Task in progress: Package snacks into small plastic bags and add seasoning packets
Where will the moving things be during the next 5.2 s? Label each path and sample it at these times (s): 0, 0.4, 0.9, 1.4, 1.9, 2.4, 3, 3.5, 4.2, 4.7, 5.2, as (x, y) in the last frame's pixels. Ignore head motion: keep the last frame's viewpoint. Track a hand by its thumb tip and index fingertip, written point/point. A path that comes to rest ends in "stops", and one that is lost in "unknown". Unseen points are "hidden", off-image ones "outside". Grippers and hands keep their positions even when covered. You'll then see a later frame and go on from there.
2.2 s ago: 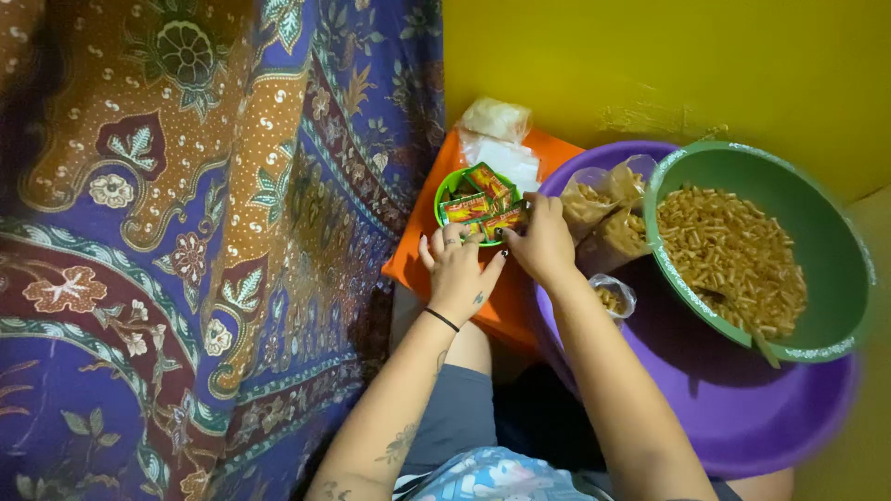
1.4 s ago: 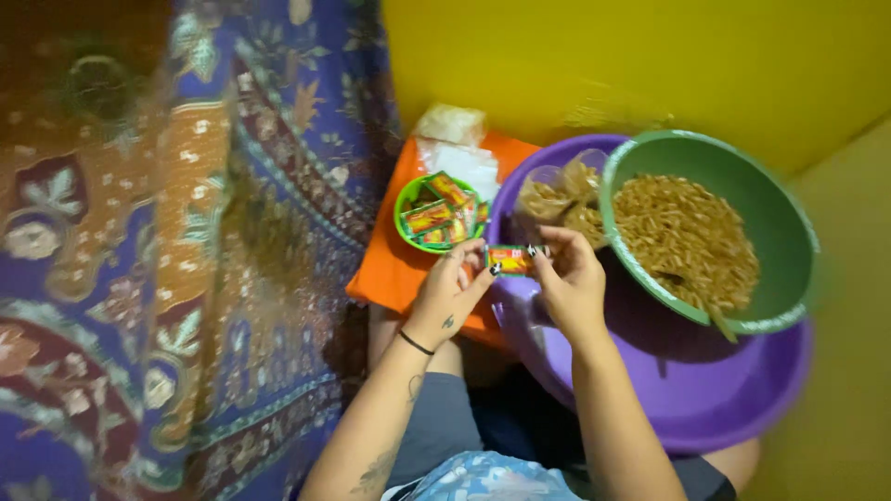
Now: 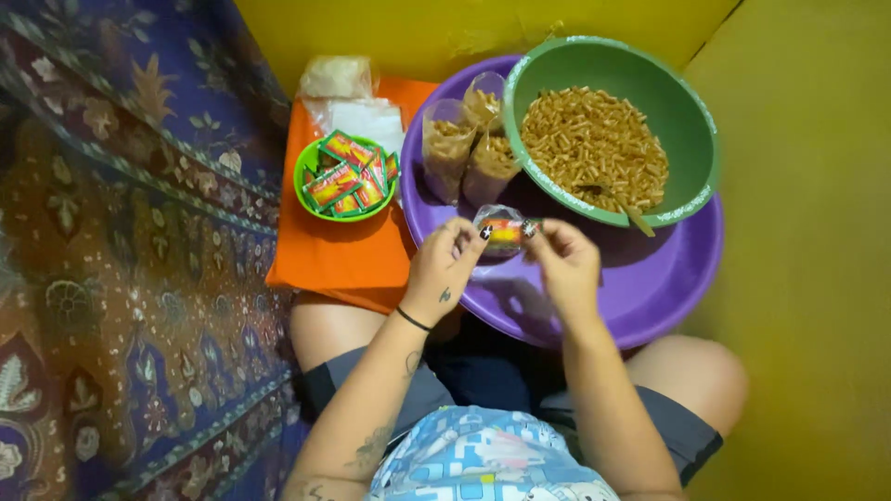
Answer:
green, red and yellow seasoning packet: (505, 232) (505, 214) (496, 231) (490, 233) hidden hidden hidden hidden hidden hidden hidden
small clear plastic snack bag: (498, 231) (499, 233) (497, 232) (493, 232) (497, 239) (496, 250) (488, 233) (487, 237) stops
left hand: (480, 235)/(478, 240) (476, 253)/(478, 239) (476, 251)/(477, 244) (477, 252)/(475, 246) (490, 231)/(464, 212) (476, 239)/(482, 237) (469, 231)/(482, 203) (469, 238)/(474, 221) (463, 228)/(479, 230) (469, 240)/(490, 215) (461, 245)/(479, 229)
right hand: (527, 232)/(527, 232) (525, 215)/(519, 201) (510, 233)/(504, 222) (499, 245)/(499, 240) (511, 242)/(529, 226) (512, 247)/(520, 230) (498, 234)/(505, 220) (499, 233)/(495, 231) (499, 239)/(507, 225) (507, 234)/(498, 221) (505, 233)/(500, 233)

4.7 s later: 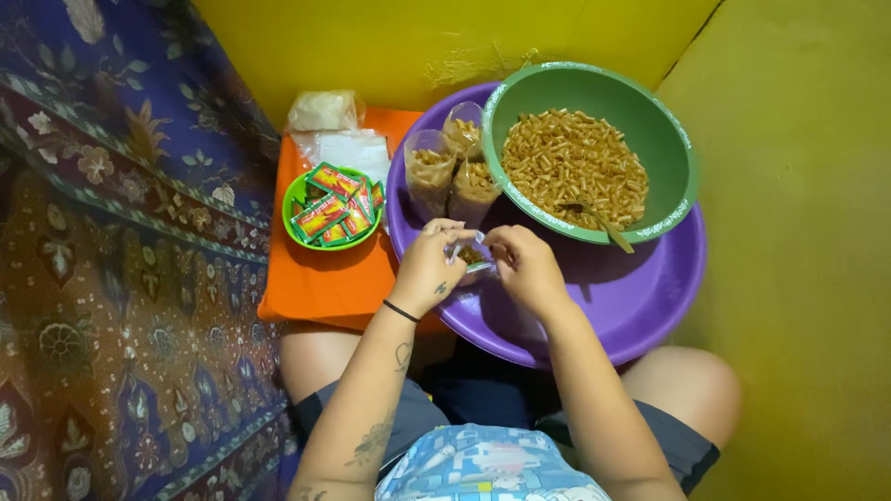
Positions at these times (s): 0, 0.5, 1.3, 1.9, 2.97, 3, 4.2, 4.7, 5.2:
small clear plastic snack bag: (472, 259) (472, 262) (462, 264) (472, 263) (483, 259) (482, 260) (485, 245) stops
metal spoon: (601, 224) (601, 224) (601, 224) (601, 224) (601, 224) (601, 224) (622, 201) (620, 198) (556, 215)
left hand: (455, 260)/(475, 235) (448, 266)/(465, 250) (444, 249)/(459, 239) (451, 257)/(467, 244) (480, 289)/(457, 225) (478, 290)/(460, 225) (483, 268)/(470, 223) (485, 269)/(469, 224) (487, 277)/(471, 228)
right hand: (492, 252)/(483, 241) (492, 252)/(488, 252) (474, 262)/(481, 258) (497, 261)/(484, 254) (600, 259)/(635, 221) (606, 261)/(635, 222) (649, 191)/(646, 190) (659, 188)/(646, 191) (599, 195)/(589, 200)

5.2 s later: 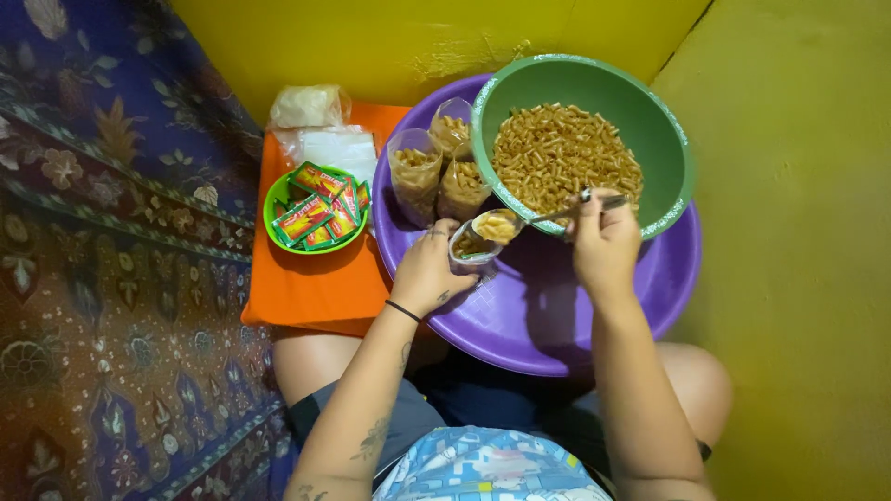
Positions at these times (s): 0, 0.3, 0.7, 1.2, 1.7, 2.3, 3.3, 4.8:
metal spoon: (546, 217) (527, 220) (511, 241) (513, 241) (512, 241) (504, 244) (587, 175) (547, 225)
right hand: (590, 196)/(581, 201) (555, 219)/(542, 219) (533, 245)/(527, 252) (539, 247)/(527, 250) (537, 247)/(527, 249) (520, 249)/(513, 251) (626, 177)/(618, 174) (597, 211)/(589, 209)

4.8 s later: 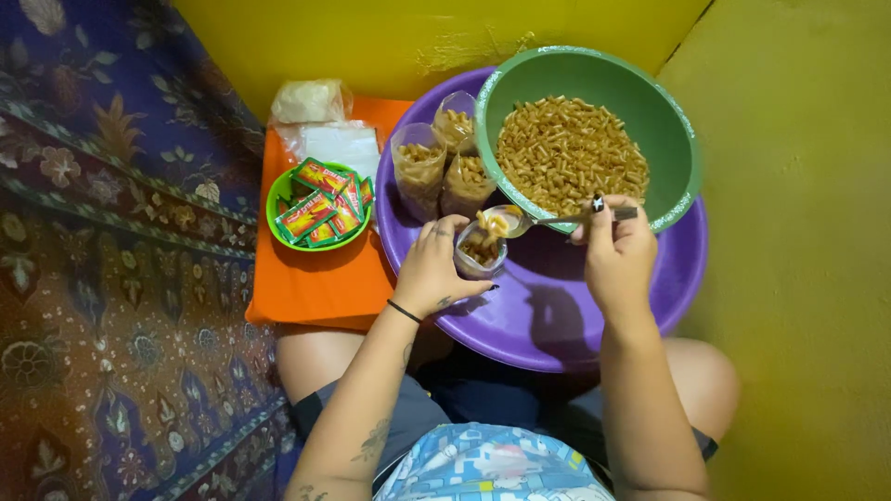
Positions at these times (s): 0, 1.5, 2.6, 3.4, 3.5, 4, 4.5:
metal spoon: (553, 220) (517, 255) (581, 163) (572, 183) (573, 184) (561, 222) (526, 248)
left hand: (490, 287)/(466, 223) (472, 235)/(459, 226) (461, 229)/(455, 223) (471, 239)/(455, 221) (487, 259)/(456, 218) (481, 289)/(468, 222) (487, 287)/(471, 225)
right hand: (603, 205)/(595, 203) (535, 258)/(532, 264) (612, 167)/(601, 159) (614, 172)/(606, 171) (622, 174)/(613, 173) (621, 221)/(611, 216) (553, 257)/(544, 263)

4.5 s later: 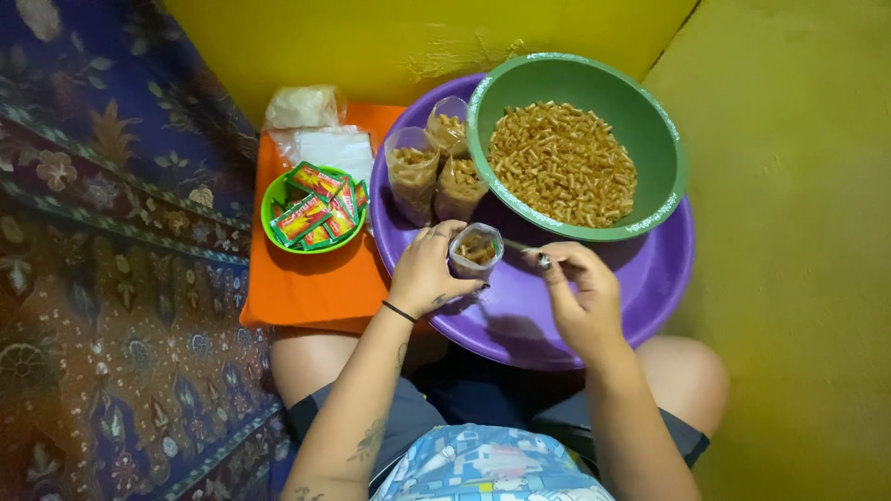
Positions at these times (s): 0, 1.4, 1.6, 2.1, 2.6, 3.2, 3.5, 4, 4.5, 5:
metal spoon: (518, 248) (578, 192) (579, 192) (581, 189) (544, 224) (515, 242) (516, 249) (520, 243) (522, 247) (529, 258)
left hand: (480, 288)/(464, 227) (466, 256)/(461, 234) (462, 245)/(454, 231) (461, 247)/(456, 233) (458, 245)/(445, 219) (477, 278)/(470, 233) (466, 282)/(472, 228) (470, 284)/(469, 234) (479, 292)/(469, 227) (481, 289)/(473, 236)
right hand: (544, 256)/(536, 262) (606, 180)/(603, 181) (608, 180)/(603, 182) (641, 171)/(629, 175) (591, 216)/(584, 211) (535, 262)/(528, 258) (537, 264)/(529, 263) (543, 253)/(536, 255) (550, 255)/(542, 259) (565, 265)/(560, 271)

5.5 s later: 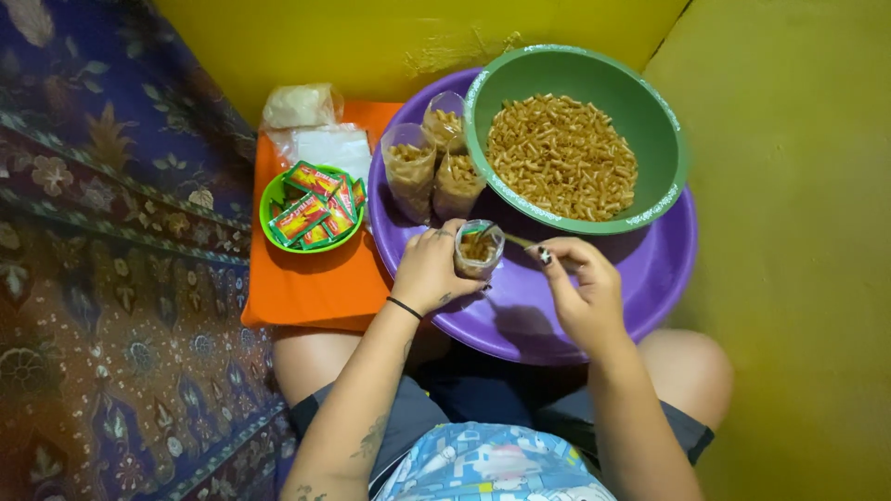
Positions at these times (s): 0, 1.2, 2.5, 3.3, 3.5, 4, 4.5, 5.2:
metal spoon: (518, 241) (568, 175) (533, 222) (521, 254) (518, 257) (624, 174) (621, 181) (605, 183)
right hand: (545, 254)/(539, 257) (598, 173)/(591, 170) (588, 230)/(581, 225) (549, 264)/(541, 270) (544, 264)/(538, 271) (685, 186)/(678, 183) (656, 177)/(649, 178) (663, 176)/(652, 177)

